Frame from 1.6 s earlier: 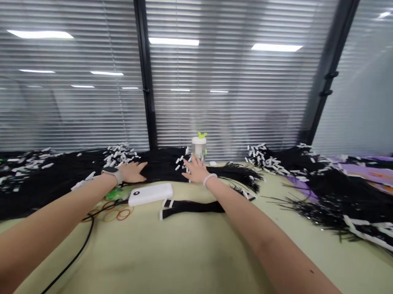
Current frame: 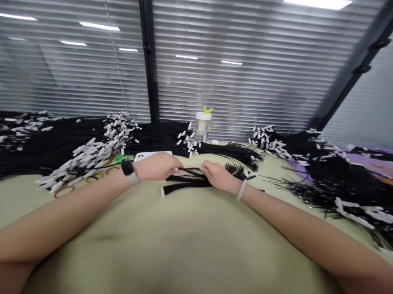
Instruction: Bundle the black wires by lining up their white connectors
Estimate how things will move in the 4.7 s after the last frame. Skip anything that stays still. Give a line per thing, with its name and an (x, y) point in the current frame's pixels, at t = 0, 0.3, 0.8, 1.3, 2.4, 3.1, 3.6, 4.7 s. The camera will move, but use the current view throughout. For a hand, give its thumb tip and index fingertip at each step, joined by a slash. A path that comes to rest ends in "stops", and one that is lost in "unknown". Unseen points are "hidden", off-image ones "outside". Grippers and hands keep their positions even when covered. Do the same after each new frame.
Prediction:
black wire harness with white connector: (194, 171) (203, 160) (209, 150) (190, 225) (199, 232) (203, 228) (213, 219) (213, 229)
left hand: (179, 171)/(183, 170) (184, 148)/(190, 146) (188, 134)/(194, 144) (196, 164)/(201, 181) (194, 176)/(186, 196) (195, 172)/(182, 194) (189, 158)/(176, 174) (195, 171)/(181, 201)
right hand: (200, 171)/(202, 172) (199, 166)/(200, 168) (208, 167)/(205, 160) (210, 191)/(207, 207) (217, 192)/(225, 203) (216, 188)/(225, 196) (215, 178)/(204, 172) (194, 195)/(178, 207)

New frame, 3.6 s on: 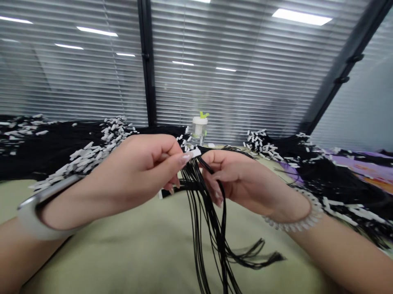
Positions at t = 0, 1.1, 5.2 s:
black wire harness with white connector: (211, 216) (210, 225) (159, 149)
left hand: (189, 160)/(176, 175) (194, 172)/(182, 199) unknown
right hand: (212, 179)/(202, 173) (194, 193)/(179, 205) (183, 184)/(182, 200)

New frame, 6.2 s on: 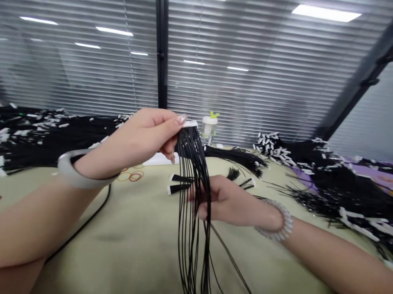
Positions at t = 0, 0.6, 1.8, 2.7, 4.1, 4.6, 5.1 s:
black wire harness with white connector: (195, 196) (213, 210) (215, 218) (214, 221) (212, 207) (192, 195) (184, 192)
left hand: (189, 123)/(180, 148) (199, 147)/(183, 171) (207, 163)/(191, 181) (198, 173)/(193, 185) (203, 141)/(184, 179) (186, 135)/(167, 173) (182, 130)/(169, 151)
right hand: (191, 216)/(189, 206) (204, 181)/(203, 198) (209, 190)/(208, 204) (213, 188)/(205, 205) (205, 181)/(201, 178) (220, 165)/(213, 163) (205, 191)/(201, 187)

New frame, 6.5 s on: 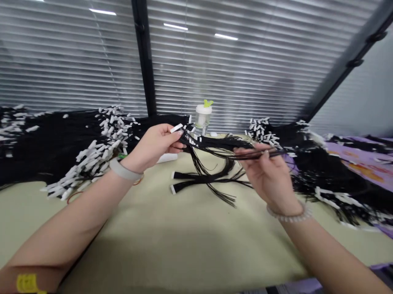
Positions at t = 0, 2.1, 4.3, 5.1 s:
black wire harness with white connector: (218, 149) (228, 207) (232, 238) (233, 237)
left hand: (184, 134)/(180, 137) (188, 185)/(193, 194) (194, 197)/(199, 205) (198, 199)/(201, 206)
right hand: (261, 155)/(256, 147) (240, 208)/(245, 218) (217, 229)/(209, 230) (214, 229)/(207, 228)

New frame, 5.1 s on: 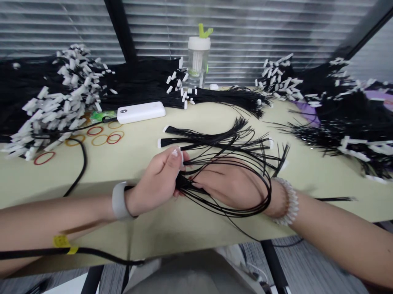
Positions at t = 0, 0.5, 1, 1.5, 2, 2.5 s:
black wire harness with white connector: (224, 193) (223, 190) (223, 179) (222, 168) (224, 189) (225, 195)
left hand: (177, 149)/(186, 160) (179, 145)/(189, 160) (176, 141)/(183, 156) (170, 134)/(175, 155) (181, 146)/(185, 166) (186, 149)/(189, 174)
right hand: (200, 184)/(192, 184) (202, 177)/(205, 179) (273, 99)/(264, 96) (255, 104)/(251, 91) (223, 143)/(223, 154) (216, 169)/(212, 170)

